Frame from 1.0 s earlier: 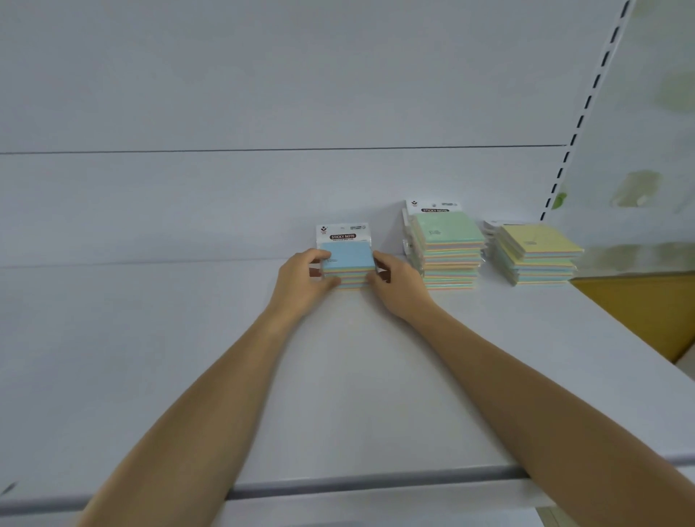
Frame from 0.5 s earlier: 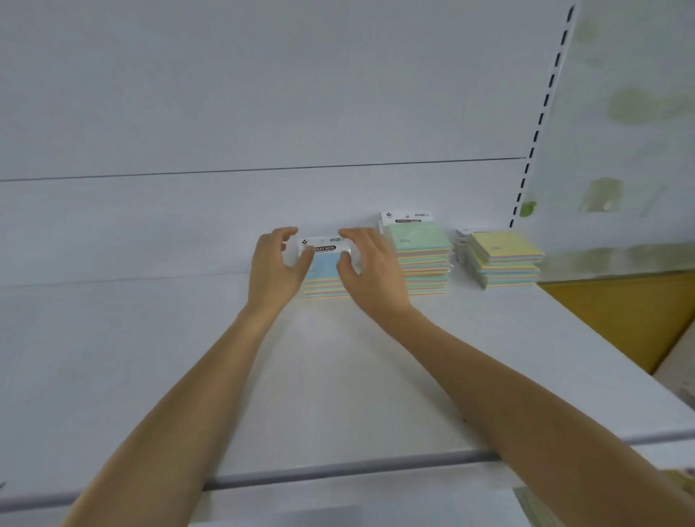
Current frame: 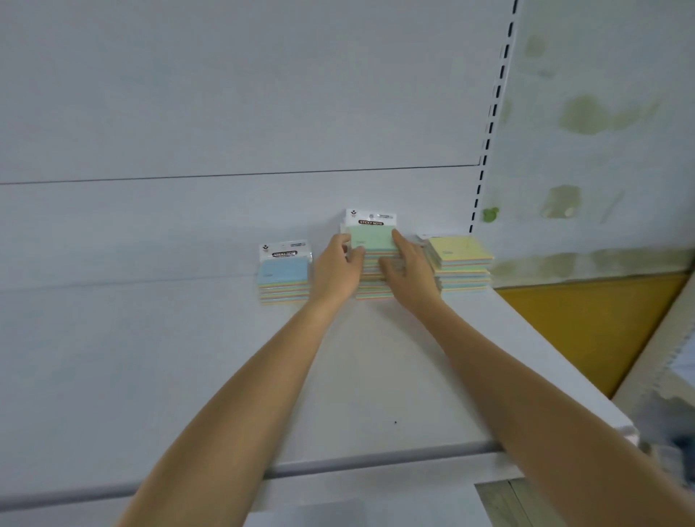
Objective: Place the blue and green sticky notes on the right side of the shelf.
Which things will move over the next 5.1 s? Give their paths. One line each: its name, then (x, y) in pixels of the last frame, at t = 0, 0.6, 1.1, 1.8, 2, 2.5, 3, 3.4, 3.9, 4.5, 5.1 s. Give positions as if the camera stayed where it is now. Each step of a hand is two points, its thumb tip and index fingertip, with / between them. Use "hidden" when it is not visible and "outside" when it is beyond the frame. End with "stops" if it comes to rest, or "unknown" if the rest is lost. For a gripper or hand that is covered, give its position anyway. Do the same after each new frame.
left hand: (361, 247)/(350, 240) (373, 271)/(353, 236) (367, 286)/(355, 238) (361, 256)/(357, 238) (357, 251)/(348, 229) (367, 285)/(356, 268) (366, 277)/(359, 276) (365, 263)/(360, 248) (362, 260)/(343, 234) (441, 263)/(425, 261) (456, 275)/(434, 268)
right hand: (383, 258)/(394, 230) (394, 271)/(394, 231) (397, 278)/(402, 229) (396, 255)/(404, 227) (388, 265)/(409, 228) (390, 288)/(391, 271) (391, 275)/(386, 273) (389, 268)/(389, 251) (413, 253)/(419, 229) (480, 265)/(481, 243) (479, 275)/(483, 241)

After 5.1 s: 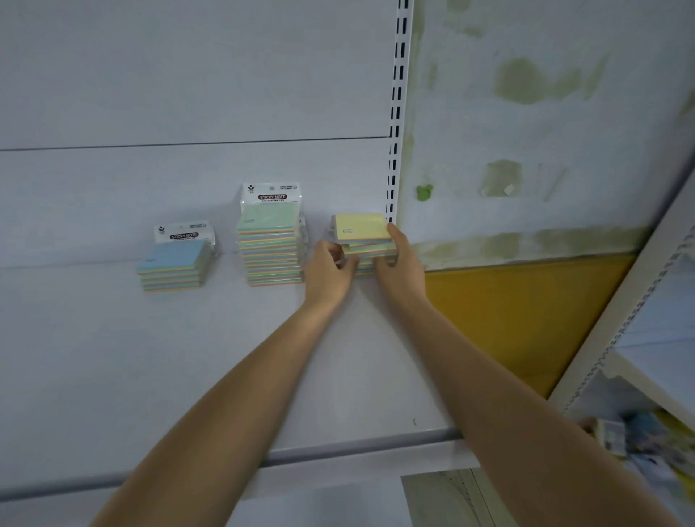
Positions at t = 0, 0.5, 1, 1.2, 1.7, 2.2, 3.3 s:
left hand: (358, 259)/(339, 251) (364, 246)/(331, 224) (355, 242)/(342, 223) (350, 244)/(341, 223) (358, 262)/(341, 237) (348, 242)/(341, 223) (241, 241)/(243, 234)
right hand: (381, 259)/(390, 221) (379, 243)/(400, 222) (388, 247)/(392, 234) (387, 256)/(392, 232) (393, 258)/(388, 242) (385, 248)/(395, 230) (286, 234)/(288, 234)

